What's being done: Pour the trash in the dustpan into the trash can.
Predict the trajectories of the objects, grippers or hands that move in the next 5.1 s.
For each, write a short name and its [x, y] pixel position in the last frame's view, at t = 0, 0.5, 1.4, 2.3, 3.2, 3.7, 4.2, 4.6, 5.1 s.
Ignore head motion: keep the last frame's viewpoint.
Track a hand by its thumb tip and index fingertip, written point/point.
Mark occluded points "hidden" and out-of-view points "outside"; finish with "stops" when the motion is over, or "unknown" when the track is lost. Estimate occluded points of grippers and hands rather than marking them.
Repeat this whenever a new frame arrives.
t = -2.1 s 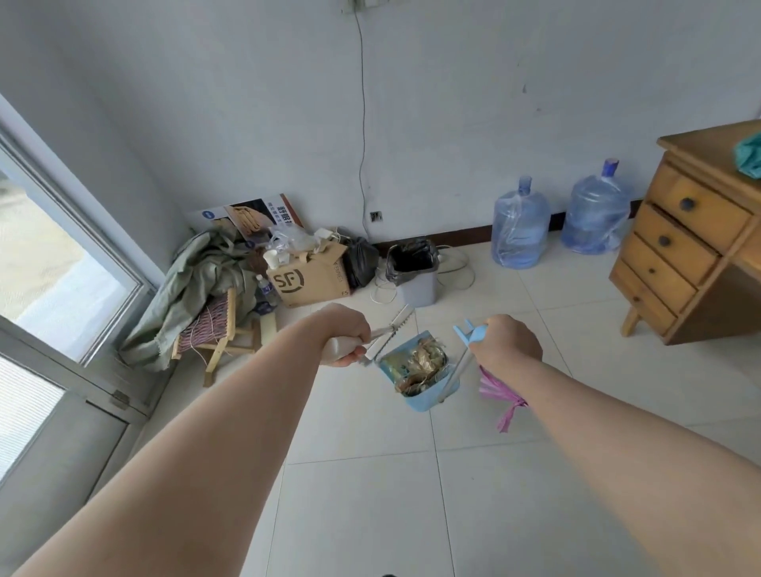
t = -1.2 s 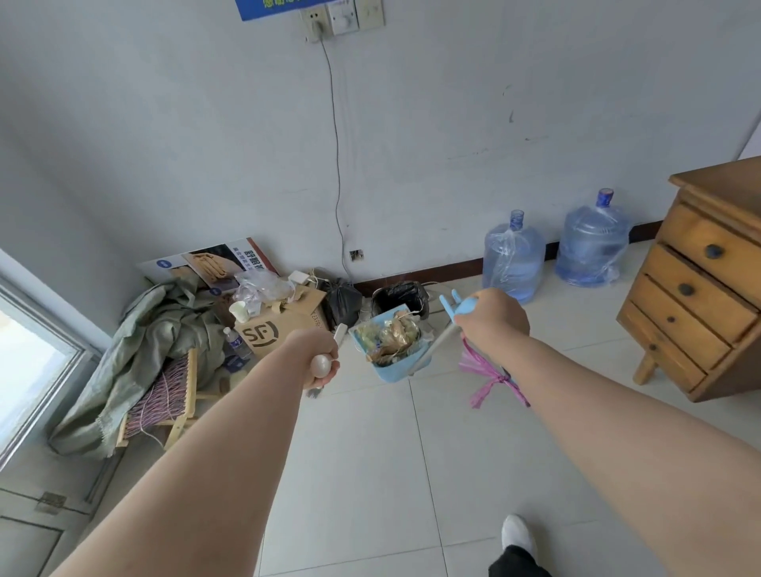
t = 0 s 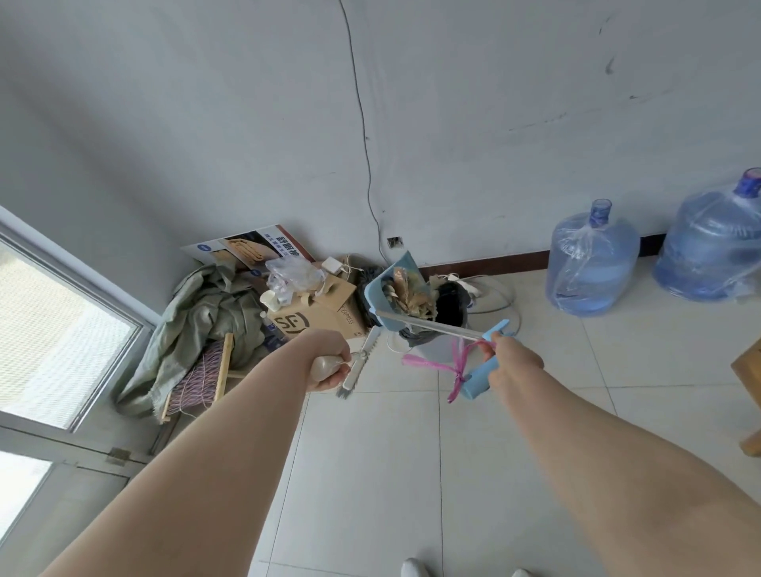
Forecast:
blue long-handled dustpan: [390, 300] [393, 284] [410, 287] [424, 300] [405, 277] [429, 286] [421, 285] [412, 276] [314, 295]
white broom with metal shaft: [350, 362] [349, 354] [363, 355] [371, 364] [362, 368] [366, 369] [367, 371] [363, 372] [276, 412]
pile of scraps and wrappers: [410, 294] [416, 290] [444, 319] stops
left hand: [345, 362]/[338, 360] [343, 355]/[339, 353] [354, 356]/[350, 352] [357, 366]/[354, 366] [348, 369]/[346, 370] [352, 370]/[348, 371] [352, 372]/[348, 374] [351, 372]/[347, 371] [267, 412]/[263, 413]
right hand: [491, 333]/[494, 344] [485, 343]/[484, 346] [487, 376]/[487, 367] [498, 391]/[501, 382] [497, 410]/[502, 402] [508, 412]/[508, 401] [505, 424]/[510, 417] [505, 416]/[515, 409] [437, 396]/[437, 390]

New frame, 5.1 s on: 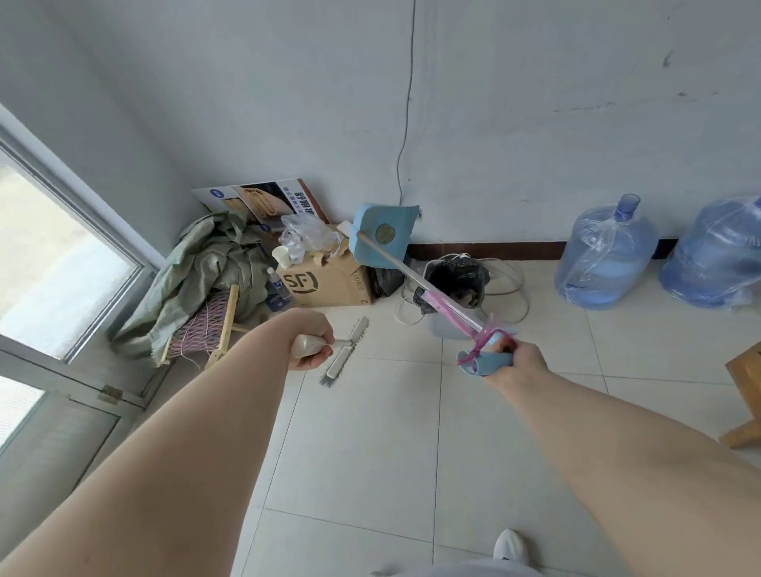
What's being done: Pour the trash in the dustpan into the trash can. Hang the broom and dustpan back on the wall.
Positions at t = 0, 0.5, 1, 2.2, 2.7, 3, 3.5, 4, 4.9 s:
blue long-handled dustpan: [383, 236] [300, 386] [317, 466] [361, 470] [375, 468] [382, 471] [396, 453] [398, 463] [390, 473]
white broom with metal shaft: [337, 346] [229, 417] [237, 450] [359, 424] [377, 432] [381, 427] [401, 409] [406, 414] [397, 427]
left hand: [328, 345]/[324, 346] [226, 410]/[224, 410] [228, 438]/[233, 442] [357, 414]/[357, 420] [361, 420]/[376, 424] [370, 432]/[378, 426] [369, 419]/[396, 406] [403, 419]/[402, 410] [396, 428]/[399, 419]
right hand: [497, 348]/[503, 340] [394, 375]/[395, 383] [363, 444]/[362, 432] [387, 451]/[389, 432] [405, 444]/[402, 427] [406, 436]/[406, 428] [414, 419]/[418, 412] [427, 438]/[427, 428] [432, 409]/[447, 439]

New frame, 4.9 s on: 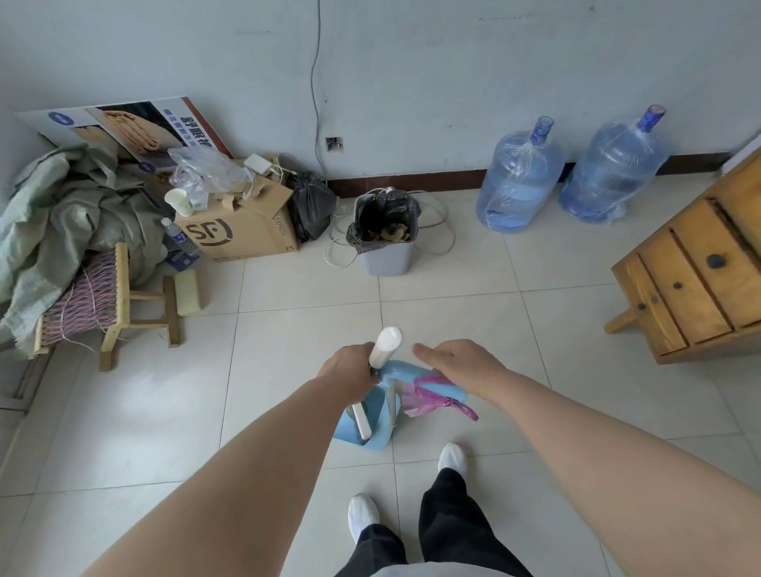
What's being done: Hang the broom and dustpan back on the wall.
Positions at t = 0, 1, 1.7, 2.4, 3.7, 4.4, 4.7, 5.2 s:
blue long-handled dustpan: [373, 416] [398, 457] [542, 338] [515, 214] [673, 78] [752, 54] outside outside
white broom with metal shaft: [373, 370] [412, 330] [552, 257] [575, 162] [718, 63] outside outside outside
left hand: [373, 371]/[372, 361] [413, 311]/[416, 309] [517, 178]/[517, 179] [569, 24]/[570, 36] outside outside outside outside
right hand: [413, 345]/[430, 372] [414, 350]/[418, 294] [540, 218]/[540, 216] [580, 134]/[587, 132] [734, 41]/[739, 43] outside outside outside

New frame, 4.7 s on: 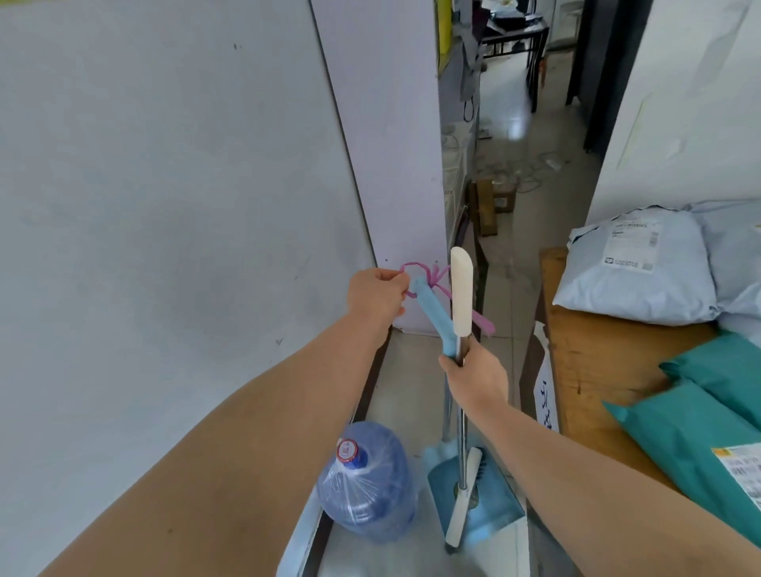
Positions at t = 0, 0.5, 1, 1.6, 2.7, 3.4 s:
blue long-handled dustpan: [472, 494] [435, 381] [400, 313] [382, 210] [367, 189] [376, 224]
white broom with metal shaft: [461, 393] [419, 293] [372, 207] [331, 113] [320, 105] [334, 137]
left hand: [402, 278]/[405, 280] [342, 183]/[342, 176] [287, 74]/[288, 75] outside outside [255, 61]/[246, 64]
right hand: [444, 352]/[450, 349] [397, 247]/[404, 241] [349, 160]/[357, 148] [304, 62]/[300, 45] [293, 71]/[290, 57] [305, 102]/[316, 95]

